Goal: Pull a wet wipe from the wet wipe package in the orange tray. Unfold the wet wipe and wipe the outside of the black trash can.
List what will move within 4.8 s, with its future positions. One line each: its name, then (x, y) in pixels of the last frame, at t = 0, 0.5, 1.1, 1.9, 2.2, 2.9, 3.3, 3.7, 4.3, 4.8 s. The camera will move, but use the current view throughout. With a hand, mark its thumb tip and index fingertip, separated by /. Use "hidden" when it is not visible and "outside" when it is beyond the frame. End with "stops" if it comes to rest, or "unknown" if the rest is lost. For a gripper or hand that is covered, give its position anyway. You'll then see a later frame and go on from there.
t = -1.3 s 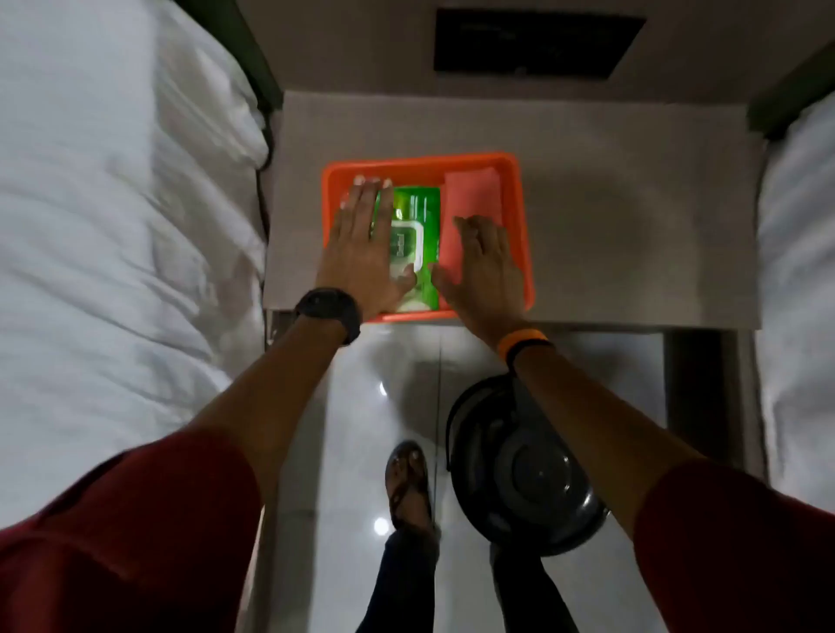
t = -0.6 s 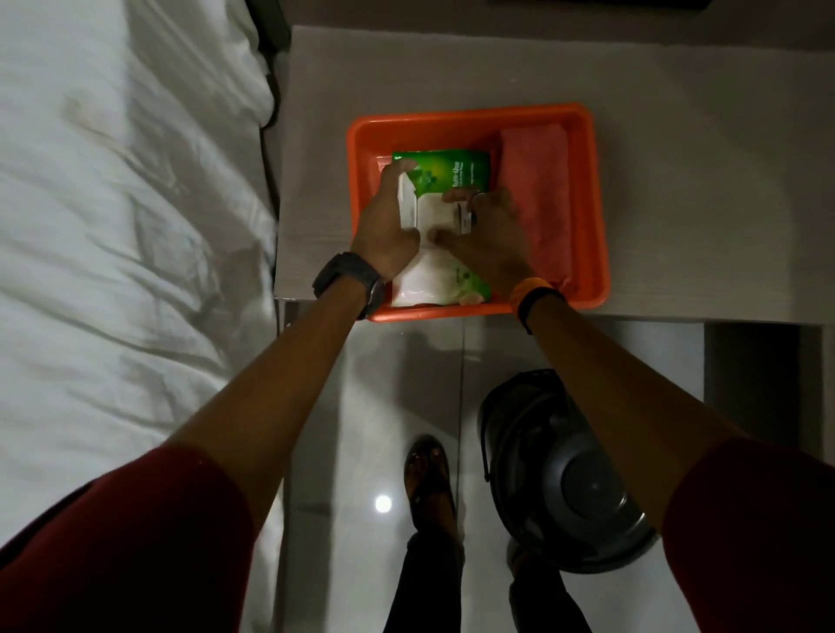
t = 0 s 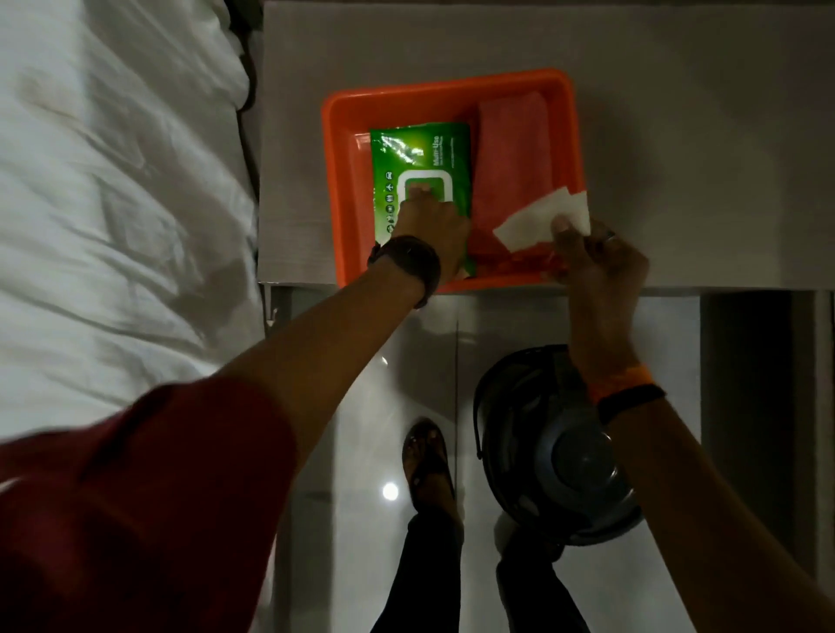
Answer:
white wet wipe: (543, 219) (678, 364) (720, 454) (726, 438) (627, 465) (570, 390) (573, 445) (596, 417) (632, 452) (618, 459)
black pedal trash can: (561, 445) (561, 445) (561, 445) (551, 445) (542, 449) (521, 446) (529, 455) (534, 446) (547, 441) (534, 457)
green wet wipe package: (421, 196) (409, 215) stops
left hand: (450, 253)/(433, 231) (672, 387)/(666, 375) (713, 460)/(708, 458) (652, 490)/(663, 437) (603, 490)/(603, 448) (562, 498)/(551, 450) (558, 470)/(554, 433) (581, 421)/(567, 393) (643, 437)/(607, 440) (574, 370)/(582, 395)
right hand: (563, 224)/(555, 225) (709, 364)/(682, 346) (734, 458)/(699, 441) (733, 454)/(725, 448) (631, 476)/(624, 456) (567, 404)/(557, 380) (572, 470)/(555, 433) (603, 436)/(581, 407) (624, 467)/(612, 428) (626, 477)/(623, 443)

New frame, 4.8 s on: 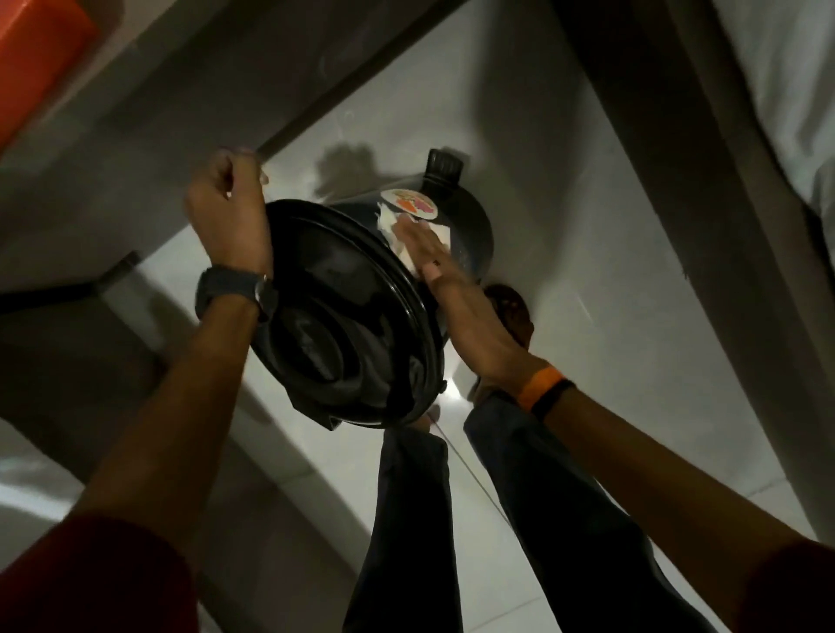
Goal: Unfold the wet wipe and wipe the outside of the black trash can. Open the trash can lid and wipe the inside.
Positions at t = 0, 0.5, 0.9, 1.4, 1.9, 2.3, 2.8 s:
white wet wipe: (411, 239) (426, 257) (434, 226) (459, 268) (480, 304) (511, 299) hidden
black pedal trash can: (365, 300) (365, 316) (367, 306) (352, 301) (331, 305) (369, 300) (327, 340)
left hand: (256, 161)/(281, 187) (365, 205)/(352, 234) (310, 210)/(294, 242) (376, 215)/(355, 248) (437, 364)/(403, 270) (438, 381)/(476, 330) (322, 303)/(242, 206)
right hand: (429, 254)/(411, 214) (445, 291)/(413, 273) (441, 251)/(425, 214) (472, 222)/(464, 221) (481, 293)/(477, 298) (511, 294)/(500, 291) (532, 361)/(518, 366)

